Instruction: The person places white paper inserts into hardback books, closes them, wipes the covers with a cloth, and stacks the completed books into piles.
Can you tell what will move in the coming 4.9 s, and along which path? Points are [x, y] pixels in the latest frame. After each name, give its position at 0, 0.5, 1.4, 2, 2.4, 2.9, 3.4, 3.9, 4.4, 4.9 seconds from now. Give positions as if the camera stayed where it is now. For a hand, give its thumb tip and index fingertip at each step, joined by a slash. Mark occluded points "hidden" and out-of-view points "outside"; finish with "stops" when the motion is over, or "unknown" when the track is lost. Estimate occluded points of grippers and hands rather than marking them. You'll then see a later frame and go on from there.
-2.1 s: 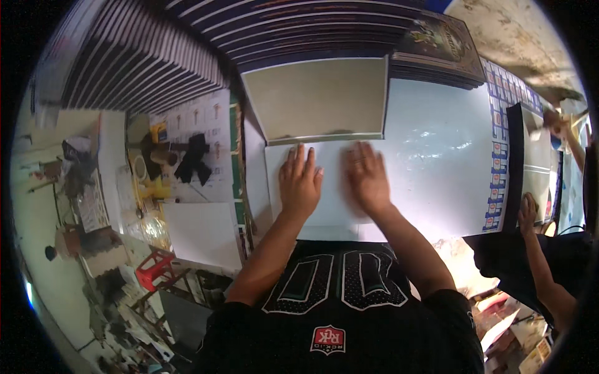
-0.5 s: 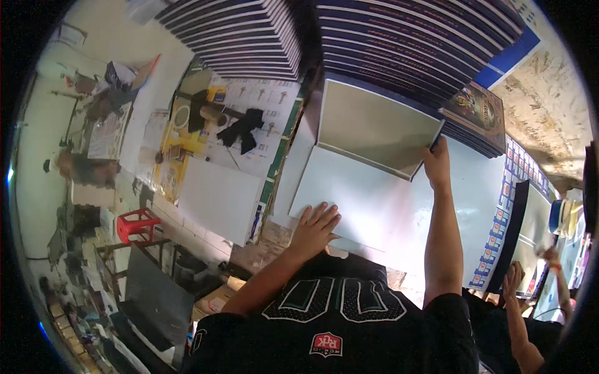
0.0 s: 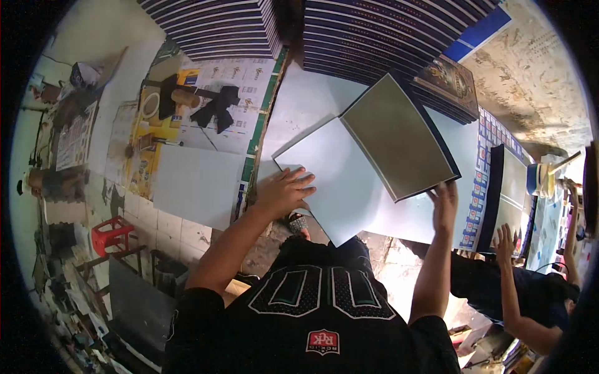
navy illustrated hardback book: [365, 161] [368, 160] [363, 167] [335, 180] [336, 179] [336, 183] [336, 183] [335, 183] [336, 181] [334, 187]
left hand: [305, 206]/[314, 187] [297, 213]/[305, 194] [299, 211]/[308, 194] [308, 206]/[301, 187] [310, 205]/[302, 185] [312, 206]/[302, 185] [331, 231]/[321, 225] [340, 222]/[334, 231] [338, 220]/[327, 225] [298, 182]/[294, 184]
right hand: [443, 181]/[443, 169] [443, 126]/[405, 131] [401, 148]/[379, 145] [312, 204]/[317, 162] [316, 202]/[319, 166] [315, 203]/[318, 171] [319, 192]/[316, 170] [315, 192]/[312, 168] [314, 200]/[315, 166] [330, 193]/[331, 158]

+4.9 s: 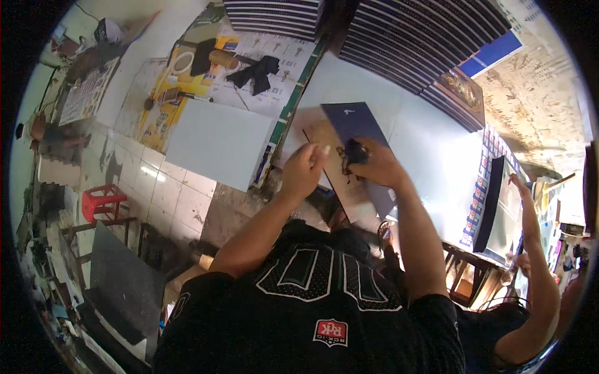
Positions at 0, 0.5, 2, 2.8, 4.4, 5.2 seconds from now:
navy illustrated hardback book: [358, 161] [393, 149] [386, 148] [388, 146] [356, 163] [356, 161]
left hand: [325, 150]/[318, 155] [408, 82]/[394, 63] [358, 169]/[358, 148] [316, 186]/[323, 175] [331, 189]/[328, 176] [354, 201]/[347, 199]
right hand: [355, 165]/[358, 135] [442, 183]/[466, 175] [445, 127]/[445, 120] [441, 116]/[414, 121] [334, 181]/[339, 147] [337, 176]/[337, 147]

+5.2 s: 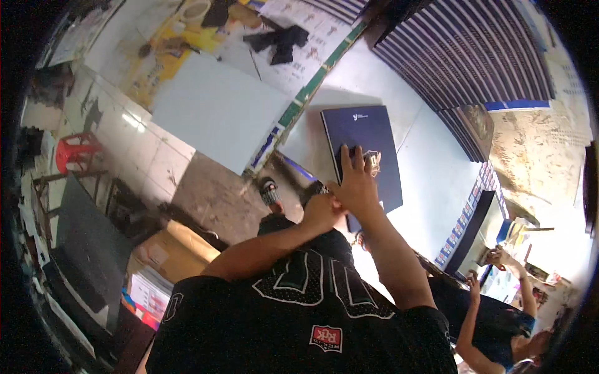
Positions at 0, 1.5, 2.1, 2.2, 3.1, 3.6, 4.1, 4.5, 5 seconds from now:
navy illustrated hardback book: [363, 164] [352, 177] [388, 155] [398, 153] [400, 145] [409, 128] [466, 179] [480, 137] [474, 130]
black cloth: [279, 42] [279, 42] [279, 42] [279, 42] [320, 52] [421, 50] [373, 94] [341, 137] [334, 149]
left hand: [353, 205]/[343, 201] [319, 132]/[320, 131] [337, 113]/[352, 118] [344, 111]/[357, 114] [317, 61]/[321, 46] [423, 57]/[424, 35] [387, 93]/[366, 95] [349, 135]/[340, 133] [340, 153]/[337, 147]
right hand: [338, 174]/[346, 144] [401, 174]/[403, 156] [414, 182]/[416, 163] [418, 177]/[420, 159] [433, 179]/[438, 162] [423, 157]/[431, 135] [479, 196]/[481, 176] [496, 127]/[494, 116] [451, 142]/[457, 115]

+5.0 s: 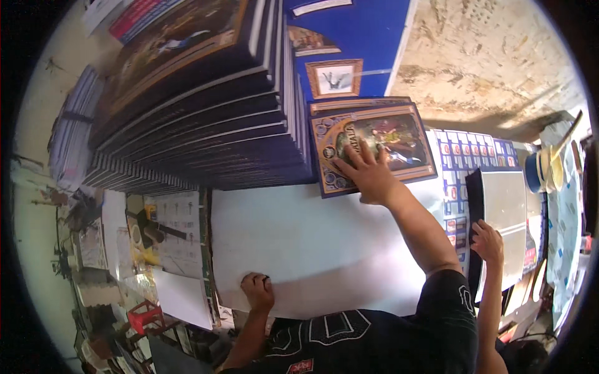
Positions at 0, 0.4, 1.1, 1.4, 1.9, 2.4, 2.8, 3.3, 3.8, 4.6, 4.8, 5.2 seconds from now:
navy illustrated hardback book: [373, 150] [369, 133] [360, 149] stops
black cloth: [264, 279] [265, 277] hidden hidden hidden [166, 250] stops
navy hardback cover with grey lining: [501, 227] [501, 227] [501, 227] [501, 227] [501, 227] [501, 227] [386, 272] [387, 268] [291, 253] [278, 239] stops
left hand: [270, 278]/[265, 275] [269, 275]/[264, 272] [172, 226]/[171, 222] [177, 229]/[165, 217] [177, 237]/[175, 230] [313, 251]/[320, 254] [338, 244]/[340, 249] [333, 233]/[335, 237] [238, 212]/[242, 211] [157, 300]/[156, 297] [169, 297]/[162, 292] [167, 298]/[163, 295]
right hand: [360, 189]/[339, 157] [357, 180]/[330, 138] [268, 304]/[271, 295] [288, 307]/[291, 297] [301, 313]/[305, 304] [315, 312]/[323, 314] [440, 219]/[447, 224] [438, 211]/[442, 218] [351, 218]/[354, 208] [235, 315]/[215, 303] [224, 322]/[203, 309] [225, 321]/[206, 309]

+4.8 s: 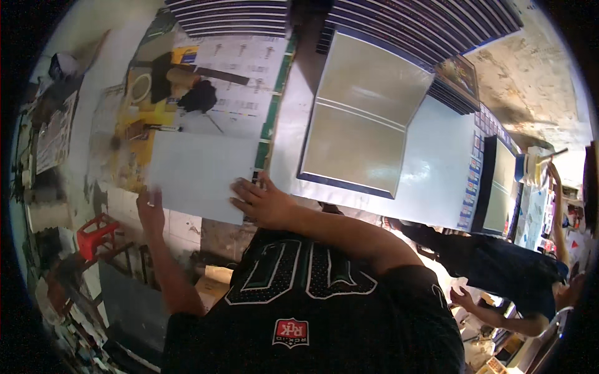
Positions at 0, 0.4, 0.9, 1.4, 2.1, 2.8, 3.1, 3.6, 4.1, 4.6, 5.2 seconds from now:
white paper insert block: [201, 176] [201, 179] [236, 163] [378, 147] [366, 148] [361, 142] [364, 144] [369, 138] [380, 137] [382, 153] [355, 154]
left hand: [158, 186]/[146, 182] [153, 190]/[146, 186] [153, 184]/[150, 171] [297, 125]/[294, 114] [301, 145]/[292, 141] [301, 141]/[294, 137] [302, 145]/[296, 140] [298, 144]/[288, 137] [292, 141]/[281, 131] [285, 133]/[275, 122] [301, 134]/[293, 120]
right hand: [252, 219]/[229, 196] [251, 218]/[231, 197] [308, 148]/[314, 133] [421, 163]/[429, 151] [400, 168]/[400, 163] [400, 164]/[398, 161] [403, 168]/[403, 165] [401, 163]/[401, 162] [398, 161]/[400, 159] [396, 157]/[397, 154] [403, 154]/[405, 151]

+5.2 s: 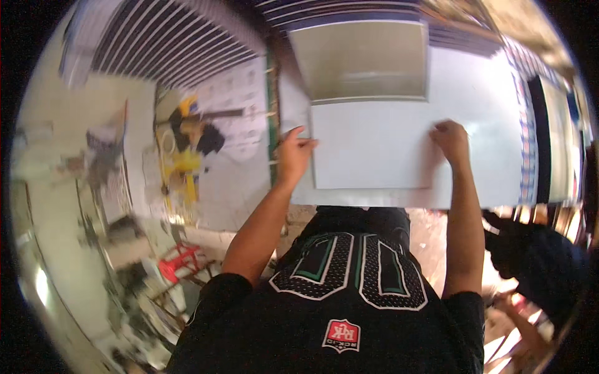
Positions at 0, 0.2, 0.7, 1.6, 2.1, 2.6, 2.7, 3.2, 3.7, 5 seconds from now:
navy hardback cover with grey lining: [370, 98] [370, 98] [370, 98] [370, 101] [377, 111] [378, 111] [379, 111] [376, 108] [378, 108] [353, 167]
white paper insert block: [372, 146] [375, 146] [380, 139] [372, 149] [375, 156] [370, 156] [369, 157] [373, 159] [374, 160] hidden
left hand: [315, 140]/[304, 127] [324, 140]/[312, 125] [328, 134]/[315, 120] [385, 195]/[373, 168] [370, 202]/[367, 181] [363, 204]/[365, 186] [365, 204]/[366, 187] [369, 207]/[370, 188] [367, 209]/[371, 189] [370, 193]/[338, 177]
right hand: [434, 129]/[437, 124] [439, 129]/[442, 128] [444, 125]/[447, 123] [417, 66]/[410, 54] [436, 85]/[429, 73] [440, 15]/[401, 53] [421, 30]/[395, 60] [411, 56]/[391, 67] [417, 54]/[397, 68] [373, 187]/[352, 150]

